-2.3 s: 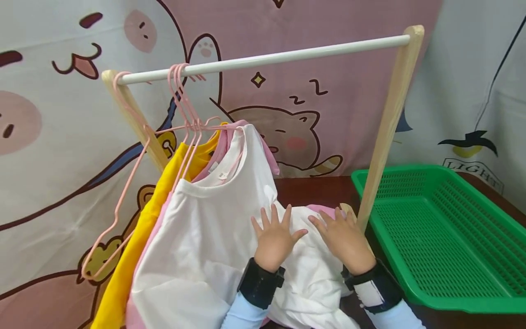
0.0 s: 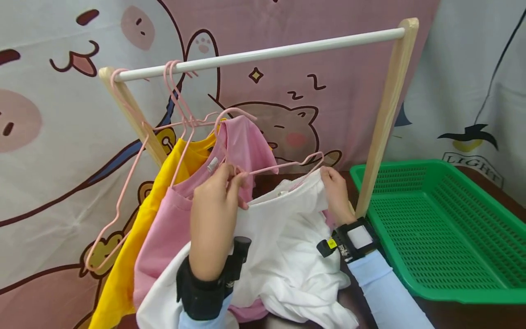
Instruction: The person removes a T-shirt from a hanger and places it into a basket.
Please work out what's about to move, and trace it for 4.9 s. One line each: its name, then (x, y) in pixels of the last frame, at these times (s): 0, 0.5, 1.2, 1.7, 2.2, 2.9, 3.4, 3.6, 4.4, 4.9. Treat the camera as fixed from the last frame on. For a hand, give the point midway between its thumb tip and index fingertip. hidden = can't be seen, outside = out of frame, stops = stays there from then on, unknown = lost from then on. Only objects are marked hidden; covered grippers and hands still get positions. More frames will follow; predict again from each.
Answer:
white T-shirt with print: (271, 247) (277, 255) (275, 258) (286, 259) (290, 253) (296, 254) (290, 262) (292, 262) (296, 241) (294, 185)
pink wire hanger: (237, 181) (251, 177) (271, 172) (300, 160) (322, 171) (371, 140) (377, 133) stops
left hand: (242, 178) (251, 172) (230, 230) (234, 261) (239, 279) (241, 277) (260, 273) (263, 284) (253, 244) (255, 191)
right hand: (321, 168) (303, 157) (309, 157) (322, 146) (320, 135) (341, 114) unknown

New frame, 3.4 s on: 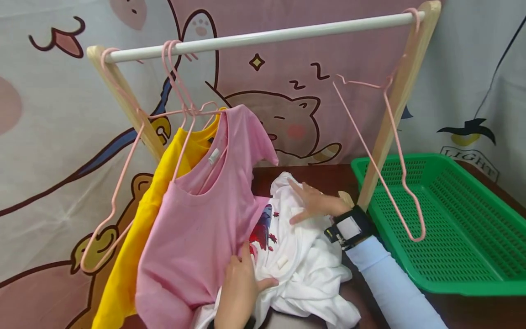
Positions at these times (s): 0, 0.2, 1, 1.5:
white T-shirt with print: (292, 258) (293, 257) (301, 238) (306, 183)
left hand: (263, 270) (266, 281) (258, 241) (263, 186)

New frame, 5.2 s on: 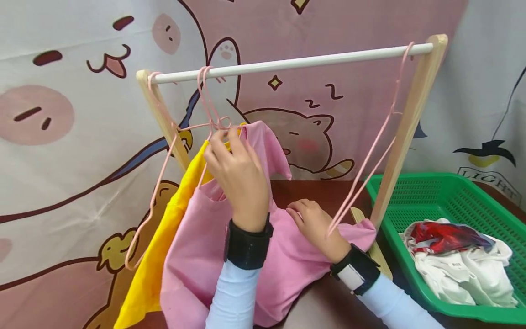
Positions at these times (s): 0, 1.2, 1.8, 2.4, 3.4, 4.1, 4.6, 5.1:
pink T-shirt: (234, 233) (281, 254) (281, 243) (281, 247) (278, 254) (289, 254) stops
pink wire hanger: (215, 139) (263, 185) (256, 195) (263, 191) (285, 177) (317, 172) (348, 145) (356, 149)
left hand: (240, 135) (262, 173) (253, 194) (257, 187) (252, 229) (245, 267) (256, 267) (260, 277)
right hand: (288, 212) (299, 170) (325, 156) (313, 168) (300, 160) (322, 147) (334, 102) (330, 154)

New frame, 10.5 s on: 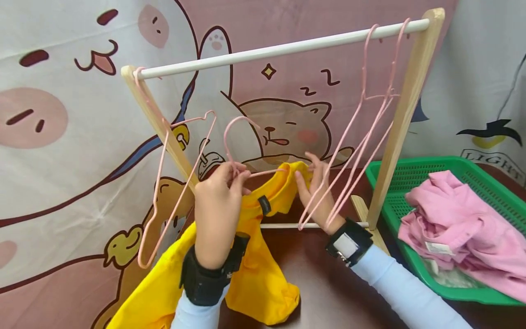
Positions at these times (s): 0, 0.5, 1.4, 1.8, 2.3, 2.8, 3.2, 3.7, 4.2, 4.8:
yellow T-shirt: (242, 247) (246, 233) (250, 242) (256, 248) (253, 253) (255, 257) (263, 253) (260, 257) stops
pink wire hanger: (240, 179) (240, 186) (237, 186) (259, 184) (265, 177) (288, 173) (296, 169) (309, 146) (305, 143) (305, 143)
left hand: (244, 171) (242, 182) (238, 181) (253, 193) (239, 231) (232, 275) (253, 251) (262, 251) (249, 268) (243, 263)
right hand: (294, 168) (314, 157) (290, 167) (273, 176) (274, 163) (290, 159) (274, 125) (290, 97) unknown

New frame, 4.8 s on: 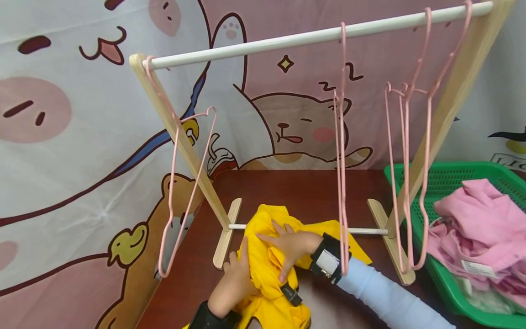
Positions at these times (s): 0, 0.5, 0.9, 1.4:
yellow T-shirt: (271, 263) (285, 278) (337, 239) (463, 211)
left hand: (254, 267) (268, 266) (317, 245) (419, 220)
right hand: (265, 259) (278, 265) (326, 241) (451, 223)

